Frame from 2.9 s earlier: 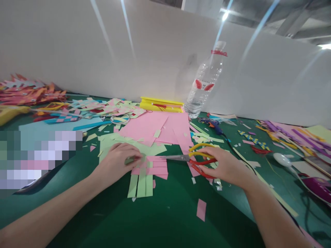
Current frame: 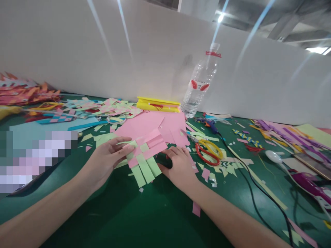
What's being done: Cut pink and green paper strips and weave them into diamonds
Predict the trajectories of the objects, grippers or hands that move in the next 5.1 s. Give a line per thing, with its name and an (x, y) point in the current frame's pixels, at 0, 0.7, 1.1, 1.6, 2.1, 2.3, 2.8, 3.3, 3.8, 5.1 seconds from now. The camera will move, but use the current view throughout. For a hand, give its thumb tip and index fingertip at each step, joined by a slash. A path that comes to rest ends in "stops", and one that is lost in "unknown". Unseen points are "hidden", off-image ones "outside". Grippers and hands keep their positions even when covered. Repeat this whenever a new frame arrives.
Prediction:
woven pink and green paper piece: (143, 154) (137, 148) (133, 144) (136, 147) (144, 157) (141, 154) (138, 151) (145, 157) (143, 154) (141, 154)
small pink paper offcut: hidden (186, 135) (229, 126) hidden hidden hidden hidden hidden hidden hidden
left hand: (134, 145)/(132, 141) (127, 140)/(126, 137) (125, 137)/(122, 135) (128, 139)/(125, 137) (137, 148)/(133, 144) (134, 145)/(131, 142) (131, 143)/(128, 140) (137, 149)/(134, 144) (134, 147)/(132, 143) (134, 147)/(131, 142)
right hand: (157, 162)/(160, 155) (187, 138)/(185, 142) (228, 125)/(228, 131) (197, 140)/(189, 131) (160, 163)/(160, 168) (168, 157)/(167, 161) (199, 134)/(201, 142) (157, 165)/(157, 169) (175, 147)/(175, 151) (196, 134)/(197, 139)

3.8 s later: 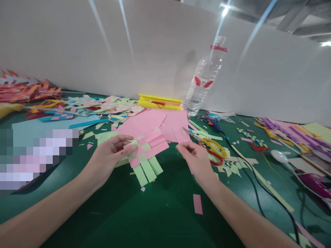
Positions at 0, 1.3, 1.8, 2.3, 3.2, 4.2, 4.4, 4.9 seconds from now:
woven pink and green paper piece: (144, 153) (142, 153) (144, 155) (144, 155) (149, 163) (150, 182) (149, 182) (146, 185)
left hand: (135, 146)/(133, 141) (135, 145)/(133, 141) (138, 147)/(135, 142) (137, 148)/(134, 143) (143, 155)/(140, 151) (150, 166)/(150, 166) (151, 169)/(152, 168) (153, 171)/(155, 173)
right hand: (178, 146)/(178, 150) (200, 133)/(201, 137) (172, 154)/(171, 148) (193, 137)/(192, 142) (175, 152)/(175, 158) (166, 163)/(165, 167) (165, 164)/(164, 169) (158, 172)/(160, 177)

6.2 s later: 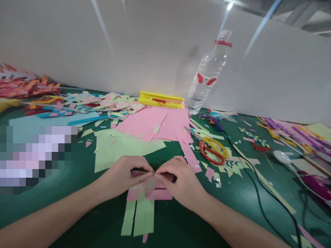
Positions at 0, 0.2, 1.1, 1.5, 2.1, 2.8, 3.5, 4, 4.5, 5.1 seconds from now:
woven pink and green paper piece: (145, 191) (144, 192) (152, 165) (153, 163) (152, 156) (160, 163) (156, 175) (154, 178) (153, 180) (154, 173)
left hand: (152, 173)/(153, 179) (152, 173)/(153, 177) (154, 173)/(150, 156) (153, 168)/(148, 150) (145, 153)/(144, 143) (151, 161)/(147, 165) (152, 164)/(136, 175) (152, 166)/(144, 178) (152, 167)/(140, 178) (151, 163)/(145, 172)
right hand: (157, 175)/(157, 181) (157, 175)/(157, 182) (167, 158)/(166, 161) (168, 156)/(167, 160) (164, 169)/(165, 151) (163, 162)/(163, 165) (171, 160)/(176, 147) (163, 165)/(160, 164) (165, 165)/(163, 169) (180, 149)/(175, 141)

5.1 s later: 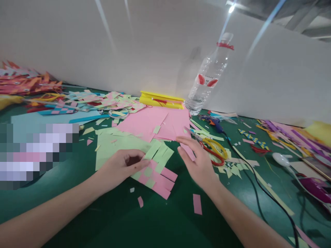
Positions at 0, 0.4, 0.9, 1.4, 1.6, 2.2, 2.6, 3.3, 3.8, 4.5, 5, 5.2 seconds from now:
woven pink and green paper piece: (155, 172) (157, 176) (157, 179) (155, 179) (152, 177) (151, 171) (151, 172) (153, 175) (153, 175) (153, 179) stops
left hand: (151, 162)/(145, 171) (154, 167)/(142, 177) (157, 172)/(135, 177) (154, 170)/(134, 175) (154, 167)/(134, 173) (151, 164)/(136, 171) (151, 165)/(136, 171) (151, 165)/(132, 170) (154, 166)/(136, 172) (152, 172)/(138, 180) (152, 173)/(142, 182) (152, 171)/(142, 181)
right hand: (180, 148)/(176, 141) (168, 159)/(168, 160) (168, 162)/(165, 162) (167, 168)/(160, 176) (167, 170)/(159, 178) (164, 172)/(156, 173) (163, 173)/(154, 170) (160, 169)/(158, 159) (160, 168)/(158, 166) (159, 169)/(155, 172) (159, 170)/(156, 176) (160, 170)/(158, 178)

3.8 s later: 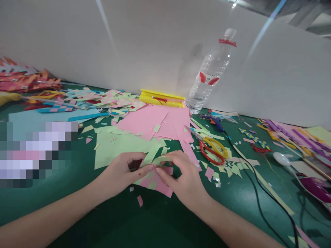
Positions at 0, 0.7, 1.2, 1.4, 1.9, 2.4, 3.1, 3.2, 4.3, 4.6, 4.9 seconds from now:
woven pink and green paper piece: (153, 174) (153, 178) (153, 180) (153, 180) (155, 168) (156, 176) (155, 176) (155, 176) (156, 181) stops
left hand: (154, 165)/(135, 171) (152, 171)/(137, 179) (152, 172)/(141, 181) (152, 170)/(142, 180) (149, 164)/(149, 170) (148, 173)/(157, 172) (155, 177)/(158, 173) (155, 178)/(158, 173) (150, 177)/(155, 180) stops
right hand: (160, 168)/(158, 165) (159, 168)/(155, 172) (159, 169)/(156, 175) (160, 169)/(157, 177) (171, 159)/(171, 146) (157, 183)/(155, 171) (161, 175)/(157, 174) (161, 174)/(157, 173) (166, 173)/(158, 180) stops

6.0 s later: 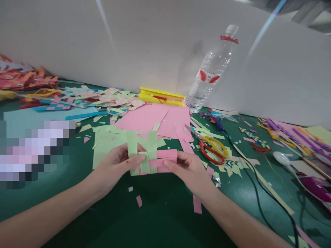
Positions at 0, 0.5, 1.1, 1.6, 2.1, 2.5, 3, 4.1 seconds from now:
woven pink and green paper piece: (148, 159) (148, 163) (151, 174) (152, 177) (152, 179) (152, 180) (152, 180) (154, 160)
left hand: (145, 154)/(143, 156) (153, 161)/(151, 157) (152, 170)/(150, 168) (153, 180)/(149, 172) (154, 180)/(148, 171) (155, 180)/(149, 172) (156, 182)/(149, 174) (154, 166)/(153, 162)
right hand: (164, 164)/(159, 155) (165, 162)/(160, 157) (164, 176)/(161, 171) (161, 186)/(165, 185) (159, 190)/(162, 187) (157, 190)/(158, 185) (157, 192)/(157, 186) (158, 174)/(153, 163)

